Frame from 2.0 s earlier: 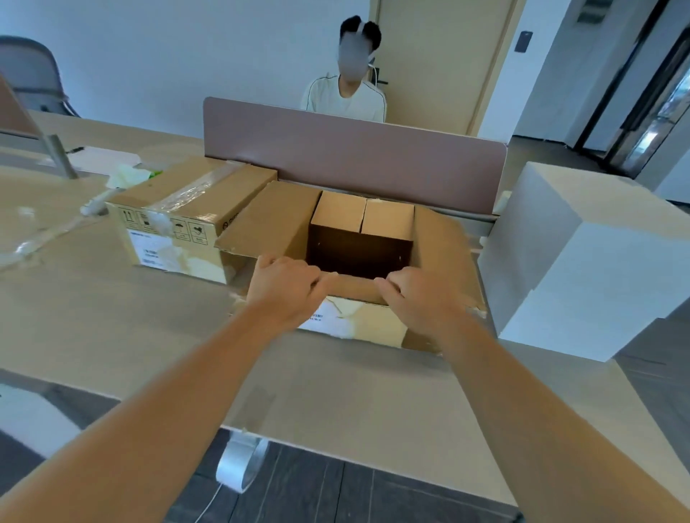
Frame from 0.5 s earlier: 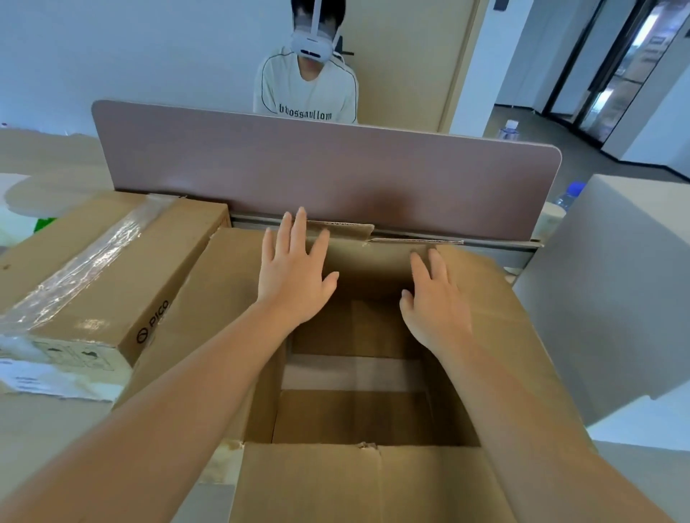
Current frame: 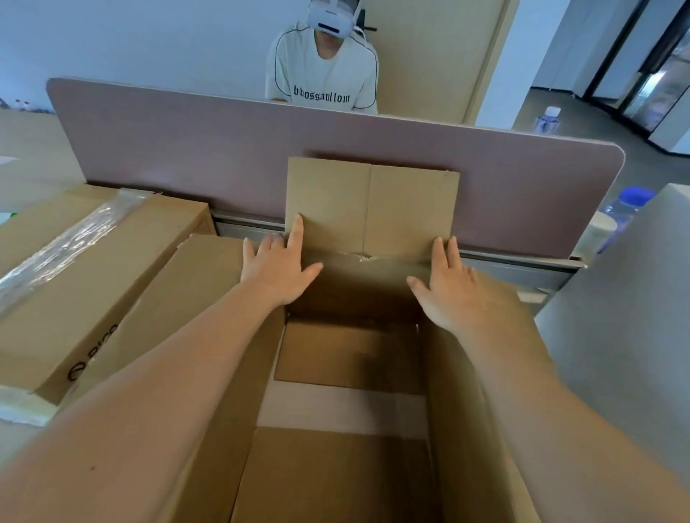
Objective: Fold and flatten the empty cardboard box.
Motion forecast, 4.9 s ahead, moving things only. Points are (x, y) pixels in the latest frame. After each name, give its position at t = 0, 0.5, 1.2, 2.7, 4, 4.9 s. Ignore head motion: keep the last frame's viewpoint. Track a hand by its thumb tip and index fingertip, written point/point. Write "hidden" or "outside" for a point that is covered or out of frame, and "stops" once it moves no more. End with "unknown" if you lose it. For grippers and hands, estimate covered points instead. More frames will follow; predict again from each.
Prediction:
empty brown cardboard box with torn label: (350, 367) (331, 409) outside outside outside (165, 482)
left hand: (320, 259)/(297, 210) (309, 286)/(290, 251) (295, 515)/(278, 418) outside outside outside
right hand: (409, 274)/(436, 233) (397, 298)/(420, 275) (385, 484)/(406, 422) outside outside unknown

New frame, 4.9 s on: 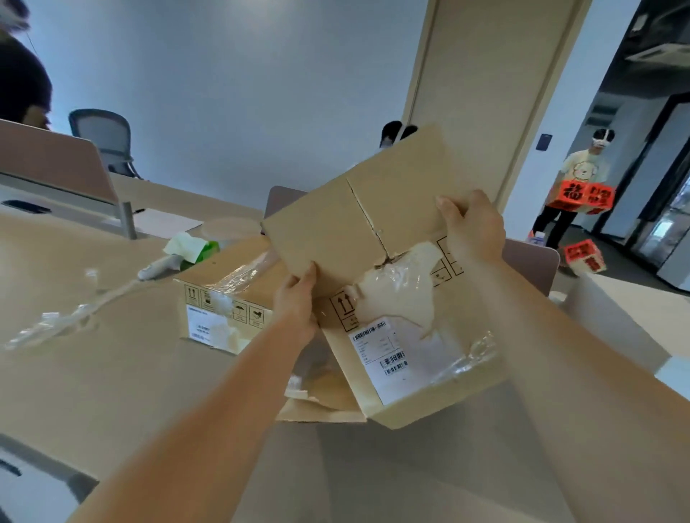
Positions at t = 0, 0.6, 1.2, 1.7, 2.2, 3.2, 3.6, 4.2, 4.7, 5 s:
empty brown cardboard box with torn label: (394, 291) (370, 308) (382, 284) (361, 335) (368, 379) (363, 445) (360, 440) (363, 443) (368, 450) (381, 458)
left hand: (314, 263)/(320, 269) (282, 276)/(289, 285) (275, 263)/(286, 272) (251, 332)/(258, 335) (264, 415)/(235, 399) (343, 412)/(335, 380) (354, 420)/(352, 390) (320, 382)/(284, 362) (312, 381)/(282, 359) (318, 384)/(300, 373)
right hand: (441, 191)/(449, 206) (409, 227)/(429, 223) (388, 196)/(419, 157) (346, 320)/(367, 291) (357, 415)/(373, 380) (382, 426)/(397, 405) (375, 425)/(386, 402) (426, 424)/(477, 437) (442, 426)/(486, 434) (472, 437)/(492, 447)

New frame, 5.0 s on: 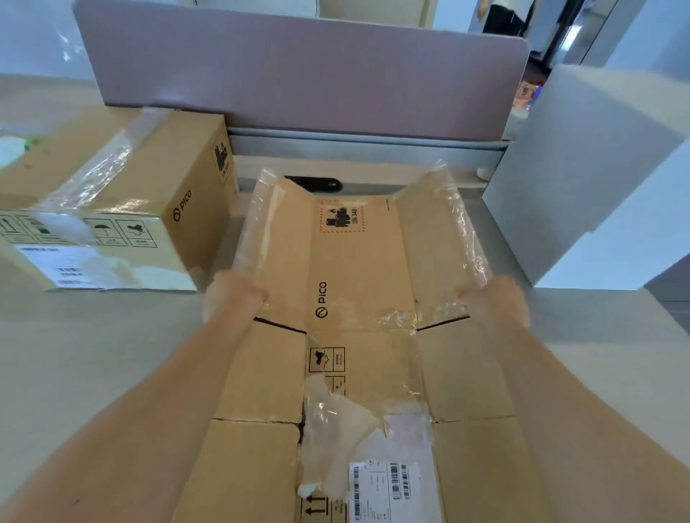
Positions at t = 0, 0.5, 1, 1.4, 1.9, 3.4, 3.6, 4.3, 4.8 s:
empty brown cardboard box with torn label: (361, 345) (424, 313) outside hidden hidden hidden hidden hidden hidden
left hand: (265, 292)/(236, 286) (261, 281)/(217, 286) unknown
right hand: (456, 295)/(476, 298) (545, 260)/(557, 270) (281, 312)/(334, 277) unknown

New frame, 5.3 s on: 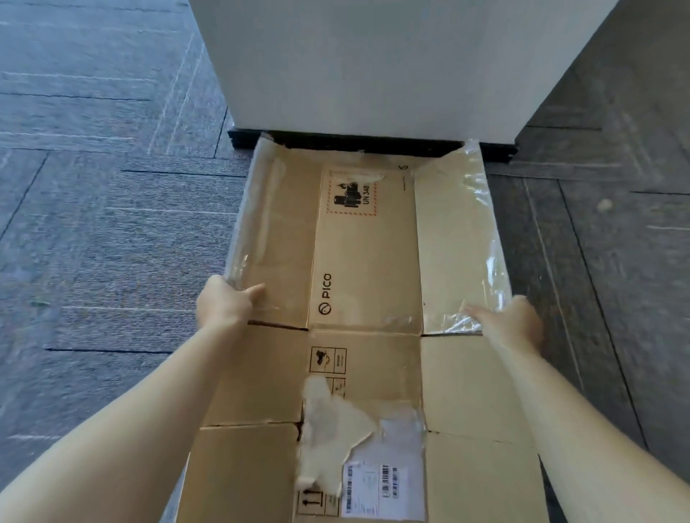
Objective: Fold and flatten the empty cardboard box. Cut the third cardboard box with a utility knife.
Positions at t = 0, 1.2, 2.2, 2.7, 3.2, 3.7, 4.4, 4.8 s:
empty brown cardboard box with torn label: (364, 329) (479, 200) hidden hidden hidden hidden hidden hidden
left hand: (263, 280)/(235, 290) (402, 173)/(345, 147) unknown
right hand: (465, 302)/(499, 306) outside unknown

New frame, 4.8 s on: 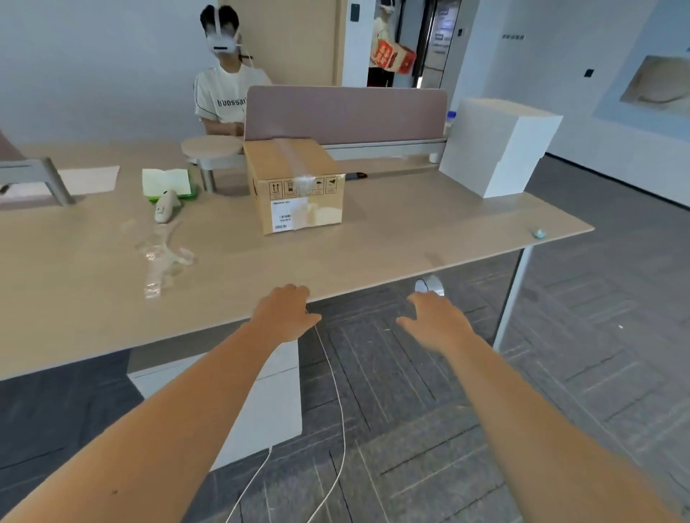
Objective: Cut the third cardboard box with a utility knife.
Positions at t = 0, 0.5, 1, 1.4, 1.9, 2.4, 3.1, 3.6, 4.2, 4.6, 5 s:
taped brown cardboard box: (294, 183) (294, 183) (294, 183) (291, 182) (306, 173) (381, 177) (412, 190) stops
small light blue utility knife: (538, 233) (538, 233) (538, 233) (538, 233) (538, 233) (538, 233) (538, 233) (538, 233) (538, 233) (531, 238) (529, 223)
left hand: (317, 311)/(305, 295) (322, 241)/(311, 233) (299, 217)/(258, 205) (285, 211)/(260, 208) (296, 186)/(277, 189) (374, 182)/(358, 186) (415, 219)/(397, 222) (416, 246)/(400, 245) (504, 237)/(491, 233) (516, 234)/(510, 233) (513, 226)/(498, 225)
right hand: (396, 314)/(408, 299) (376, 234)/(381, 229) (331, 208)/(341, 195) (321, 204)/(336, 196) (336, 184)/(347, 179) (411, 178)/(420, 176) (445, 213)/(451, 208) (457, 223)/(458, 222) (538, 228)/(537, 227) (539, 234)/(531, 221) (529, 221)/(535, 219)

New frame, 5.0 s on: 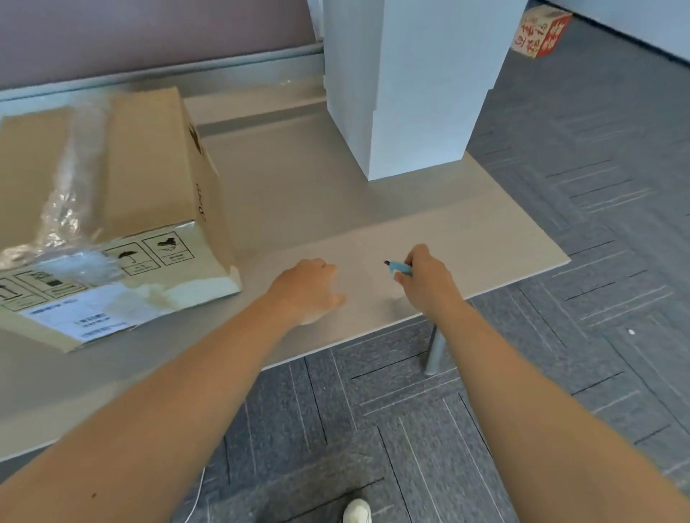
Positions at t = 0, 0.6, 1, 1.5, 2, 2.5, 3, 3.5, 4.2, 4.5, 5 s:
taped brown cardboard box: (108, 216) (108, 216) (118, 214) (160, 182) (168, 176) (159, 174) (158, 171) (157, 170) stops
small light blue utility knife: (401, 269) (222, 227) (215, 231) (291, 203) (285, 175) (280, 174) (273, 164) (267, 182) (274, 174) (272, 172) (258, 188)
left hand: (344, 291)/(329, 276) (134, 252)/(133, 197) (107, 252)/(117, 198) (227, 188)/(210, 165) (241, 150)/(226, 123) (243, 165)/(253, 134) (244, 161)/(254, 133) stops
right hand: (397, 270)/(409, 267) (220, 230)/(221, 232) (200, 232)/(213, 231) (284, 191)/(284, 195) (279, 163)/(281, 159) (277, 163)/(273, 157) (274, 162)/(257, 150) (266, 176)/(250, 165) (272, 166)/(261, 160) (270, 161)/(257, 155) (257, 178)/(242, 171)

